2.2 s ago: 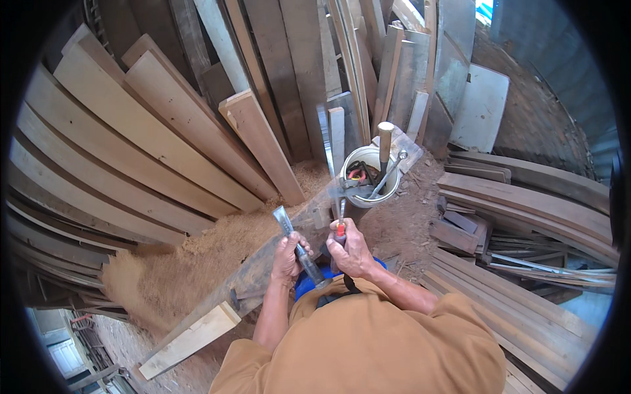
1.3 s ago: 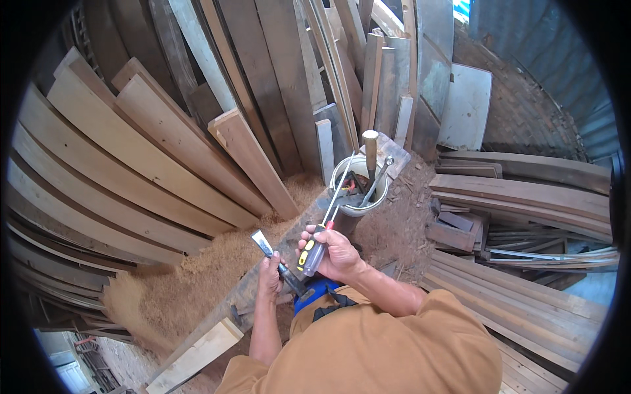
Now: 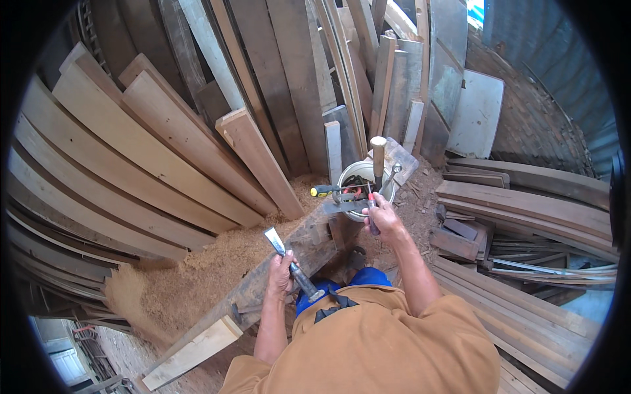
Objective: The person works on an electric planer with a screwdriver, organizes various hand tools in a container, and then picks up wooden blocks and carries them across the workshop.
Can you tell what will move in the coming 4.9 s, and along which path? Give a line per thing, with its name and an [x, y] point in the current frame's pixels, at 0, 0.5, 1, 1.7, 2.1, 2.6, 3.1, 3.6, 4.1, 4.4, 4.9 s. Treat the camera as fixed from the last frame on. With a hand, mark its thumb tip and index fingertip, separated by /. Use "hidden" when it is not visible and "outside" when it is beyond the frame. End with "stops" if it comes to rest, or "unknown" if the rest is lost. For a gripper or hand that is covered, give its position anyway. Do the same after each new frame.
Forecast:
screwdriver with red and translucent purple handle: [373, 211] [357, 193] stops
steel chisel with mushroomed head: [293, 265] [296, 260] [335, 233] [392, 204] [386, 178] stops
left hand: [290, 251]/[290, 256] [288, 249]/[291, 247] [334, 242]/[322, 231] [338, 200]/[330, 192] [329, 208]/[326, 197] [354, 240]/[348, 232] [313, 248]/[299, 236] [326, 246]/[305, 231] [325, 251]/[302, 238] [325, 246]/[304, 241] [343, 265]/[334, 267]
right hand: [369, 209]/[372, 195] [366, 208]/[361, 205] [333, 264]/[333, 247] [403, 191]/[386, 192] [403, 178]/[394, 176] [357, 245]/[352, 233] [398, 208]/[388, 196] [393, 207]/[388, 198] [369, 210]/[367, 206] [373, 211]/[373, 209] [391, 199]/[387, 196]

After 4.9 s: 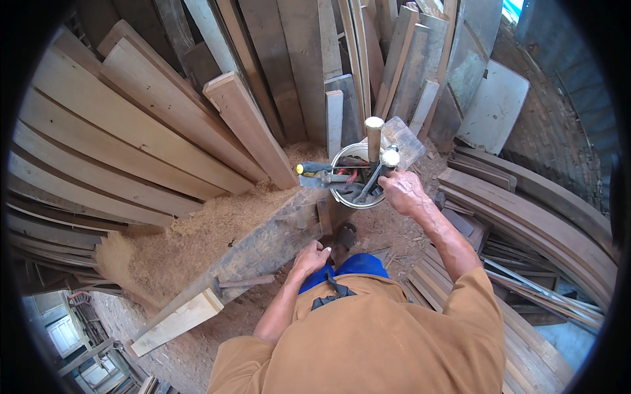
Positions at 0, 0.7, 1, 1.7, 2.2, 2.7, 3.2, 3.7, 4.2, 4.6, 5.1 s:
small pale wooden block: [307, 216] [307, 216] [305, 217] [271, 250] [292, 300] [341, 309] hidden hidden hidden hidden hidden
small brown wooden block: [324, 218] [324, 218] [324, 218] [334, 202] [338, 196] [333, 184] [335, 179] [333, 184] [326, 190] [295, 220] [297, 224]
left hand: [329, 250]/[320, 249] [313, 223]/[290, 210] [308, 220]/[293, 213] [270, 258]/[267, 249] [297, 305]/[291, 301] [345, 308]/[344, 310] [350, 356]/[354, 357] [351, 301]/[355, 296] [313, 351]/[303, 339] [279, 302]/[283, 297] [291, 254]/[286, 244]
right hand: [388, 189]/[385, 184] [372, 204]/[370, 195] [350, 230]/[348, 217] [330, 214]/[347, 198] [336, 199]/[348, 187] [330, 186]/[335, 176] [335, 180]/[342, 171] [334, 187]/[336, 177] [328, 191]/[331, 179] [305, 222]/[308, 211] [317, 229]/[323, 216]

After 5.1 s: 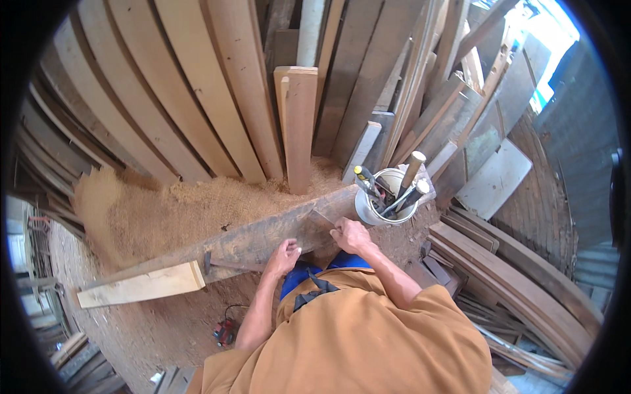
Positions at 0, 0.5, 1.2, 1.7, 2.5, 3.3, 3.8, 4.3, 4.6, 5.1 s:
metal try square: [367, 189] [358, 188] [368, 194] [375, 185] [386, 167] [280, 225] [277, 218] stops
tool with thick wooden handle: [411, 170] [411, 170] [411, 170] [400, 168] stops
left hand: [299, 250]/[294, 240] [356, 192]/[354, 190] [358, 192]/[360, 187] [373, 184]/[373, 179] [384, 230]/[366, 197] [300, 253]/[283, 244] [311, 235]/[313, 214] [324, 236]/[309, 223] [317, 238]/[301, 221] [316, 240]/[303, 226]
right hand: [335, 232]/[341, 223] [405, 196]/[407, 192] [390, 203]/[386, 194] [391, 197]/[392, 182] [384, 172]/[387, 184] [402, 202]/[403, 197] [405, 201]/[405, 197] [385, 209]/[383, 209] [381, 215]/[379, 214] [375, 208]/[374, 208]

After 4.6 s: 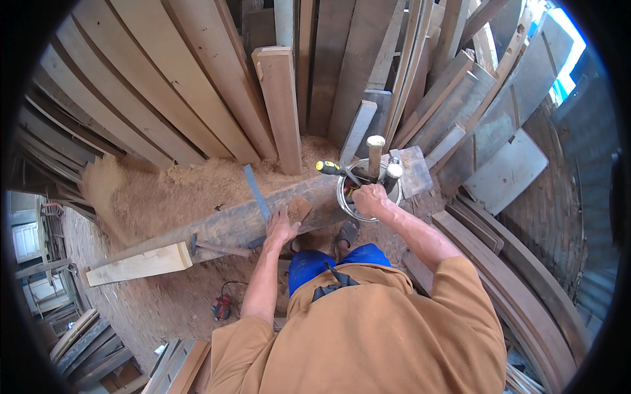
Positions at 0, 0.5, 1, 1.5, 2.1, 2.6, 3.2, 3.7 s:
left hand: [298, 224]/[283, 205] [298, 226]/[286, 210] [299, 223]/[286, 210] [297, 222]/[287, 209] [320, 226]/[311, 215] [319, 233]/[311, 222] [313, 240]/[305, 230] [326, 224]/[316, 207]
right hand: [363, 205]/[362, 204] [358, 197]/[358, 197] [357, 200]/[357, 197] [364, 197]/[362, 194] [354, 199]/[355, 197] [356, 200]/[358, 199] [358, 199]/[355, 198] [378, 186]/[367, 179]

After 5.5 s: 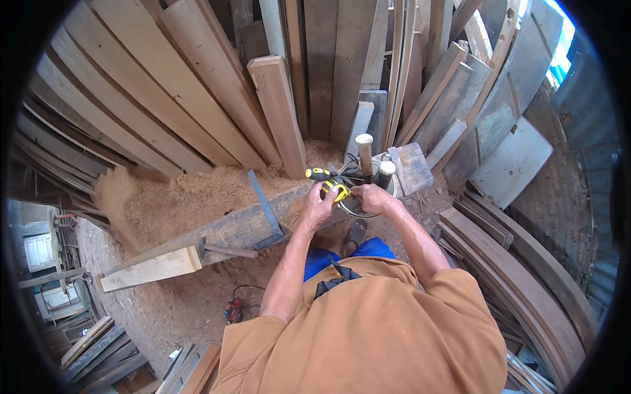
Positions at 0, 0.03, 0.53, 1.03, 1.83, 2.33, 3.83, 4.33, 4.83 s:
yellow and black tape measure: [336, 190] [336, 190] [339, 193] [305, 215] [318, 231] [303, 224] [278, 213] [269, 214] [269, 214]
dark metal tool with thin curved arms: [349, 172] [349, 172] [350, 186] [324, 205] [337, 207] [315, 210] [367, 184] [376, 175] hidden
left hand: [335, 188]/[331, 184] [336, 189]/[331, 184] [338, 194]/[336, 184] [293, 213]/[299, 203] [313, 227]/[318, 217] [300, 221]/[308, 208] [278, 215]/[284, 203] [297, 213]/[288, 194] [337, 200]/[328, 188]
right hand: [363, 200]/[350, 194] [362, 200]/[350, 194] [361, 194]/[362, 186] [371, 197]/[372, 184] [343, 218]/[338, 212] [324, 215]/[323, 211] [382, 197]/[385, 183] [381, 190]/[388, 174] [350, 202]/[348, 198]

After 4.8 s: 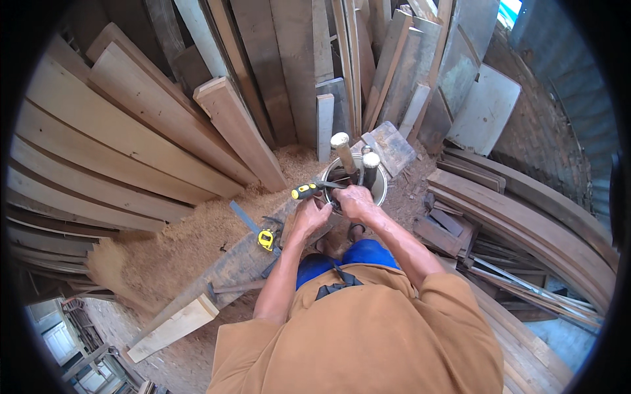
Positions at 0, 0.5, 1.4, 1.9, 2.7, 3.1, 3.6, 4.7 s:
steel chisel with mushroomed head: [370, 169] [370, 169] [370, 169] [370, 169] [362, 163] [351, 173] [351, 196] [370, 167]
left hand: [329, 205]/[316, 195] [332, 207]/[324, 198] [317, 205]/[304, 197] [331, 201]/[319, 196] [360, 182]/[367, 162] [359, 182]/[363, 167] [351, 203]/[354, 185] [384, 206]/[379, 186]
right hand: [343, 203]/[339, 199] [342, 196]/[341, 190] [408, 179]/[403, 174] [394, 181]/[394, 166] [350, 208]/[347, 201] [344, 204]/[347, 197] [393, 190]/[395, 187] [383, 189]/[386, 183]

